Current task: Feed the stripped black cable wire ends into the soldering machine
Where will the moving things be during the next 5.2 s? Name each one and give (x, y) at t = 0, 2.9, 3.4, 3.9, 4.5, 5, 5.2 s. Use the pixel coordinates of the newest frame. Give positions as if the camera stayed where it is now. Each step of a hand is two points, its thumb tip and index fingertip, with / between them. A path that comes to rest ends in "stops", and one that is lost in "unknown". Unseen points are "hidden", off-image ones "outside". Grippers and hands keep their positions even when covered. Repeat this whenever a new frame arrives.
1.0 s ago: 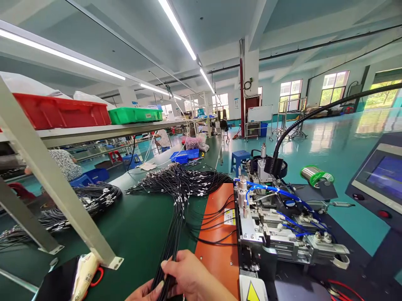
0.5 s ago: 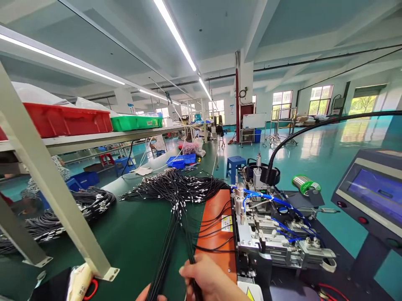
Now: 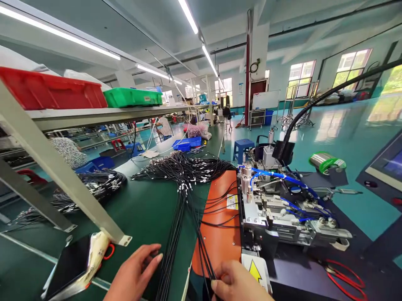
black cable with stripped end: (202, 247) hidden hidden (234, 233) (211, 232) stops

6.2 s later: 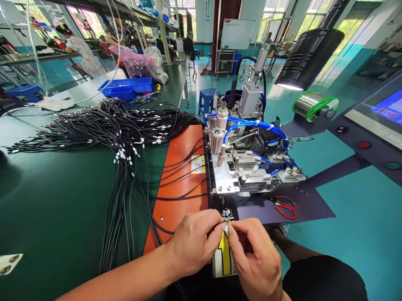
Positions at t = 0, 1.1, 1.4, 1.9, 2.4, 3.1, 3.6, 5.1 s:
left hand: (223, 227)/(222, 235) (224, 226)/(224, 233) (224, 225)/(224, 234) (224, 226)/(223, 234) (224, 227)/(225, 233) (209, 218)/(226, 215) (208, 217)/(225, 214) (209, 217)/(223, 216)
right hand: (234, 233)/(229, 231) (235, 215)/(233, 226) (235, 216)/(232, 226) (234, 214)/(235, 226) (234, 213)/(234, 226) (235, 206)/(232, 216) stops

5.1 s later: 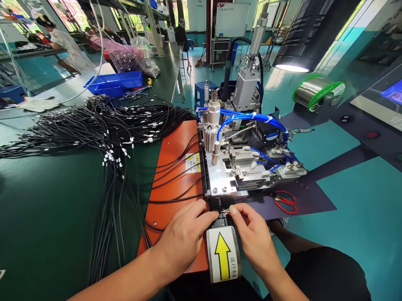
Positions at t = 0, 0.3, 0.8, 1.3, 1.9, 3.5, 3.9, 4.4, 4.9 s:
black cable with stripped end: (151, 227) (151, 227) (152, 228) (152, 227) (152, 226) (177, 212) stops
left hand: (205, 220)/(219, 218) (205, 220)/(219, 219) (205, 221)/(219, 219) (207, 221)/(220, 219) (212, 221)/(219, 218) (228, 266)/(240, 253) (225, 248)/(235, 249) (220, 240)/(224, 248) (223, 240)/(225, 246)
right hand: (233, 206)/(230, 217) (231, 213)/(231, 223) (234, 211)/(231, 219) (230, 206)/(229, 214) (231, 206)/(229, 217) (228, 261)/(224, 260) (237, 264)/(233, 244) (239, 269)/(236, 258) (245, 229)/(240, 239)

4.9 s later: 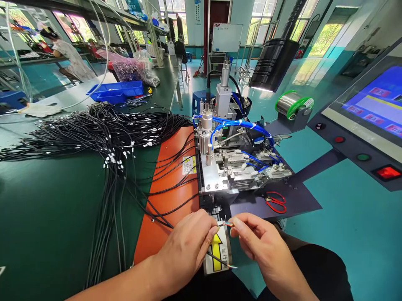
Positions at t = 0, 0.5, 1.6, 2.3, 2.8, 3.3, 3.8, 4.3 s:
left hand: (214, 231)/(217, 237) (214, 231)/(217, 237) (202, 219)/(216, 212) stops
right hand: (233, 220)/(230, 231) (231, 218)/(230, 233) (222, 202)/(220, 211) stops

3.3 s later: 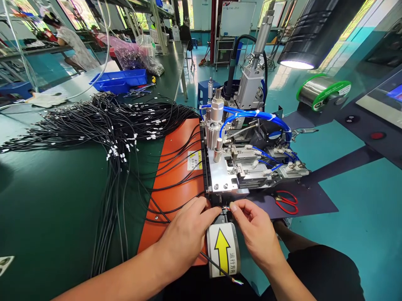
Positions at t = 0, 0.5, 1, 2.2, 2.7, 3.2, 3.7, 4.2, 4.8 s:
right hand: (232, 204)/(229, 212) (231, 204)/(229, 213) (232, 205)/(229, 213) (232, 204)/(230, 213) (231, 205)/(231, 217) (231, 205)/(231, 215) (230, 205)/(231, 216) (229, 205)/(232, 215) (230, 208)/(231, 220)

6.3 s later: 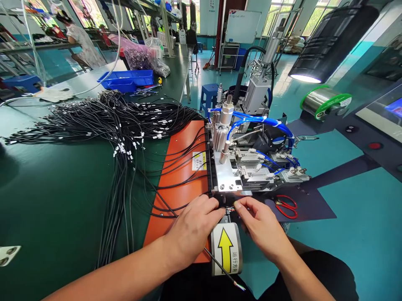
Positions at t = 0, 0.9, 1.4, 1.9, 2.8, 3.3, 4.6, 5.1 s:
black cable with stripped end: (166, 205) (163, 206) (162, 205) (180, 197) stops
black cable with stripped end: (162, 217) (160, 218) (158, 218) (176, 217) (170, 219) stops
left hand: (219, 217)/(227, 215) (208, 216)/(217, 217) (207, 218)/(214, 217) (237, 256)/(247, 248) (229, 227)/(232, 232) stops
right hand: (235, 203)/(234, 213) (234, 202)/(233, 216) (243, 212)/(241, 225) unknown

